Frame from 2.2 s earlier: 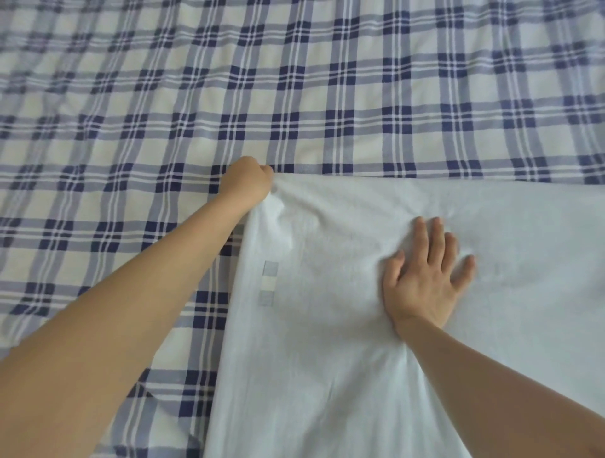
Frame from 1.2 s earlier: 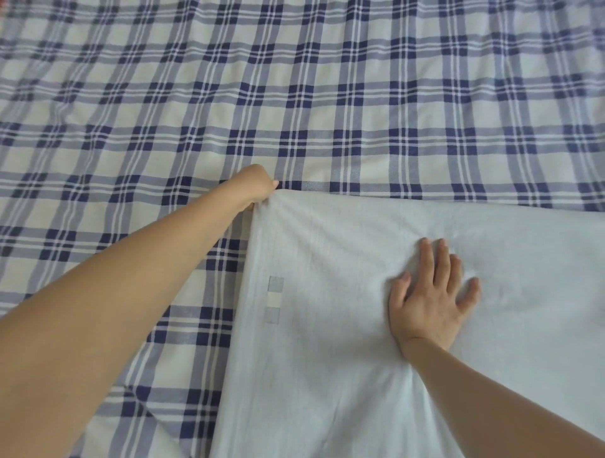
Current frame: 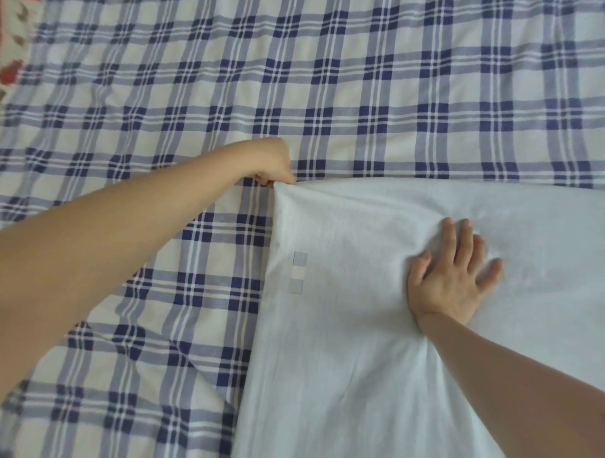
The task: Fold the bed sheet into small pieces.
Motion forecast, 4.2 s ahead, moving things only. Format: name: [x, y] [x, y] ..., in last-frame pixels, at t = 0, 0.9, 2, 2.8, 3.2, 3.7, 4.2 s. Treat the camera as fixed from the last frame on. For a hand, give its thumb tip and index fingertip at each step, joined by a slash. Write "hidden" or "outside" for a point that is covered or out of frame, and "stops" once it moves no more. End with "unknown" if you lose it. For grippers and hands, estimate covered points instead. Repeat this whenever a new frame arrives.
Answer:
white bed sheet: [435, 349] [435, 342] [433, 398] outside outside outside outside
left hand: [287, 184]/[278, 184] [277, 188]/[284, 170] [279, 318]/[277, 312] outside outside outside outside
right hand: [428, 255]/[454, 222] [429, 256]/[454, 224] [420, 255]/[446, 221] outside outside outside outside

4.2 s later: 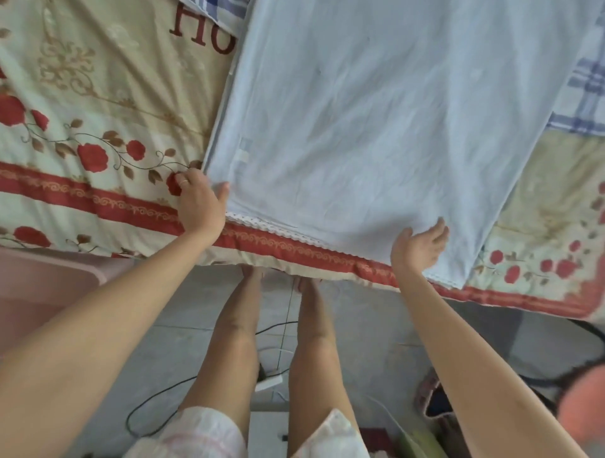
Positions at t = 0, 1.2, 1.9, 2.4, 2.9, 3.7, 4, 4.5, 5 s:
white bed sheet: [392, 104] [396, 114] [521, 23] hidden hidden [375, 280] [371, 278] [432, 86] [371, 98]
left hand: [223, 179]/[199, 179] [225, 199]/[205, 191] [184, 175]/[166, 168] unknown
right hand: [412, 232]/[441, 219] [454, 269]/[459, 277] [545, 323]/[544, 318] unknown

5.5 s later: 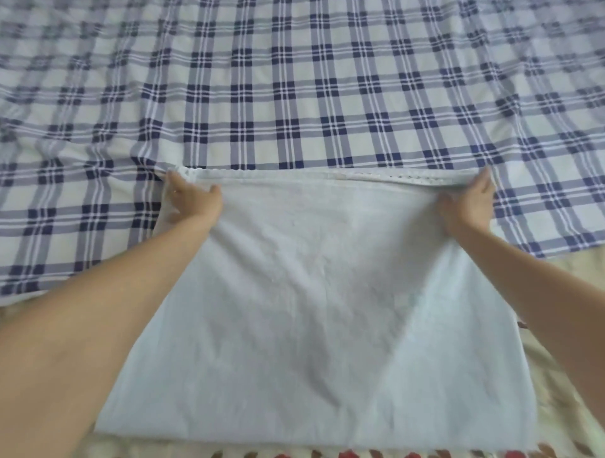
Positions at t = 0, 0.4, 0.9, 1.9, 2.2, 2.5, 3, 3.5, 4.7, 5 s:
white bed sheet: [323, 297] [319, 301] [313, 291] [324, 282] [319, 292] [319, 293] [316, 299] [227, 335] [199, 302] [217, 306]
left hand: [212, 188]/[173, 174] [282, 213]/[262, 179] [277, 247]/[266, 219] [233, 340]/[207, 309] [242, 383]/[238, 338] [180, 402]/[137, 385] [144, 406]/[130, 414] [82, 375]/[108, 370] [119, 414]/[102, 393] [145, 417]/[121, 395]
right hand: [445, 195]/[486, 167] [387, 195]/[399, 166] [476, 169]/[479, 174] [466, 360]/[513, 331] [371, 394]/[371, 350] [461, 415]/[526, 401] [501, 418]/[522, 432] [217, 341]/[205, 352] [233, 410]/[249, 341] [245, 421]/[263, 353]

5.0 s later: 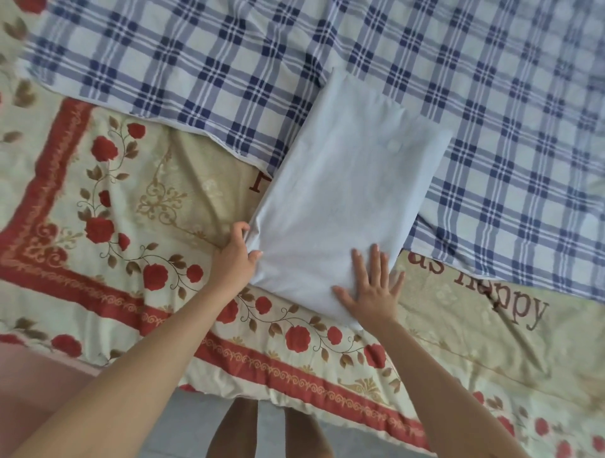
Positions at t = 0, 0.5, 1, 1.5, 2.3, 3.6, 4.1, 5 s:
white bed sheet: [344, 200] [343, 206] [334, 203] [334, 196] [341, 203] [337, 200] [341, 202] [353, 189]
left hand: [260, 251]/[248, 229] [251, 237]/[242, 236] [254, 236]/[245, 225] [256, 236]/[244, 228] [276, 246]/[253, 224] [250, 244]/[235, 212] [355, 115]/[356, 83] [261, 225]/[269, 196]
right hand: [336, 284]/[358, 249] [308, 114]/[345, 83] [319, 88]/[315, 90] [334, 65]/[337, 75] [329, 86]/[328, 70] [293, 95]/[293, 59] [420, 126]/[427, 108] [329, 267]/[334, 235]

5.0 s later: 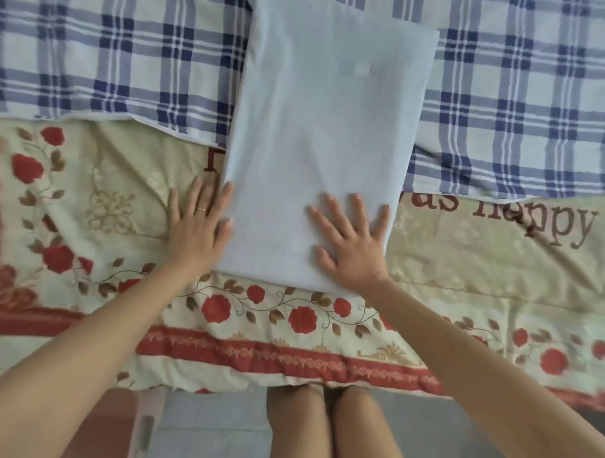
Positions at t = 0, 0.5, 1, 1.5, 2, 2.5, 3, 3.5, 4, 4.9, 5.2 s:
white bed sheet: [323, 146] [317, 159] [325, 279] [325, 268] [323, 269] [333, 222] [331, 252] [330, 292] [330, 280] [330, 265] [327, 269]
left hand: [227, 219]/[227, 182] [245, 237]/[225, 234] [254, 409]/[251, 394] [251, 314]/[283, 308] [251, 319]/[282, 309] [266, 241]/[266, 243] [276, 291]/[266, 279] [275, 295]/[249, 271] [277, 256]/[255, 248] [260, 210]/[244, 213] [345, 265]/[331, 223]
right hand: [317, 246]/[315, 207] [344, 261]/[380, 253] [400, 396]/[412, 359] [407, 307]/[366, 304] [391, 320]/[363, 314] [392, 266]/[387, 255] [409, 267]/[398, 277] [396, 270]/[404, 252] [403, 235]/[418, 234] [407, 196]/[407, 233] [410, 201]/[420, 204]

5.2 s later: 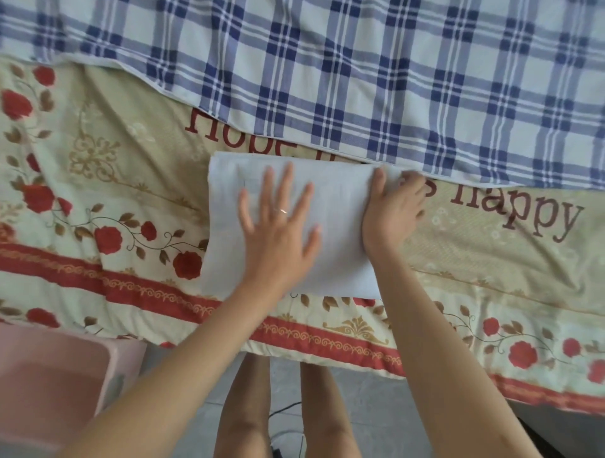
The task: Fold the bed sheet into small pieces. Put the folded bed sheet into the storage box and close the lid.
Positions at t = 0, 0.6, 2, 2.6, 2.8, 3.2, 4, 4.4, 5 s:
white bed sheet: [301, 227] [301, 223] [308, 227] [109, 240] [105, 237] [109, 232] outside outside [4, 400]
left hand: [316, 221]/[307, 178] [289, 214]/[277, 170] [247, 220]/[233, 240] outside [99, 260]/[81, 278] [108, 262]/[117, 265] outside outside outside
right hand: [389, 167]/[401, 174] [343, 213]/[358, 170] [362, 202]/[376, 208] [203, 213]/[235, 186] [135, 218]/[159, 160] [135, 223]/[167, 171] outside/[23, 374] outside [12, 396]/[16, 383]

